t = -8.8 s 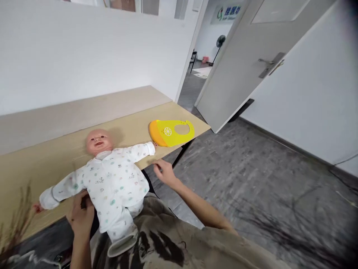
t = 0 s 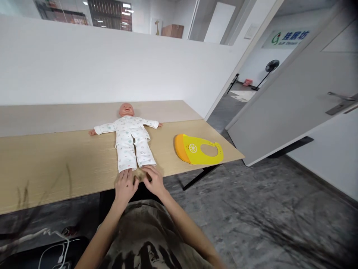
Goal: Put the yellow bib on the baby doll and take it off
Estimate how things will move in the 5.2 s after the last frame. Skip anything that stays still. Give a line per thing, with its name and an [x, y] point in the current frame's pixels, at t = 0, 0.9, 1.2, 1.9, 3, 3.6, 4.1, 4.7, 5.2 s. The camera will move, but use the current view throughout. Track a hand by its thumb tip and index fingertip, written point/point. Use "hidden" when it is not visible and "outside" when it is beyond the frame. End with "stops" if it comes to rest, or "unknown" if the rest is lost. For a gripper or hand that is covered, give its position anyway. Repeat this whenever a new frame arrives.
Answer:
left hand: [134, 176]/[133, 169] [139, 174]/[135, 169] [138, 176]/[136, 171] [139, 169]/[134, 170] [139, 171]/[135, 172] [138, 172]/[133, 172] [137, 173]/[133, 169] [137, 175]/[135, 172] [138, 176]/[136, 173]

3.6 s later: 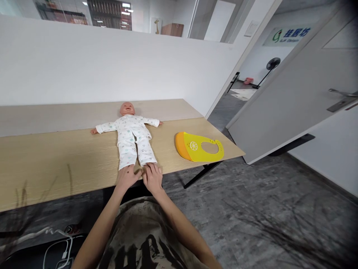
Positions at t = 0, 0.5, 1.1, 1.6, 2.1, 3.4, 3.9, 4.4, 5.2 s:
left hand: [139, 169]/[134, 169] [138, 170]/[134, 167] [139, 172]/[136, 169] [139, 173]/[137, 170] [138, 177]/[139, 173] [138, 180]/[141, 175] [139, 176]/[140, 173] [139, 173]/[138, 171] [139, 173]/[137, 169]

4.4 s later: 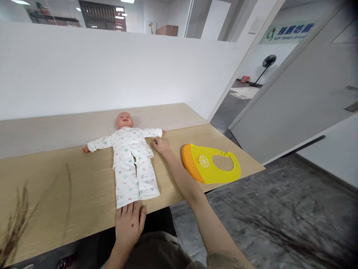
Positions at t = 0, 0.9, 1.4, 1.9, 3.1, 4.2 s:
right hand: [152, 143]/[154, 141] [156, 158]/[155, 160] [171, 183]/[168, 182] [222, 166]/[230, 164] [237, 180]/[240, 181] [218, 160]/[214, 156]

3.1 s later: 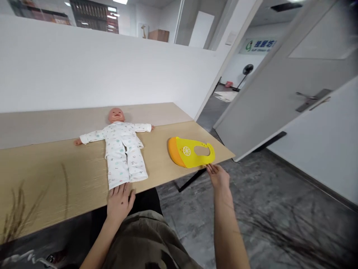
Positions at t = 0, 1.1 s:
right hand: [212, 165]/[215, 165] [198, 149]/[195, 146]

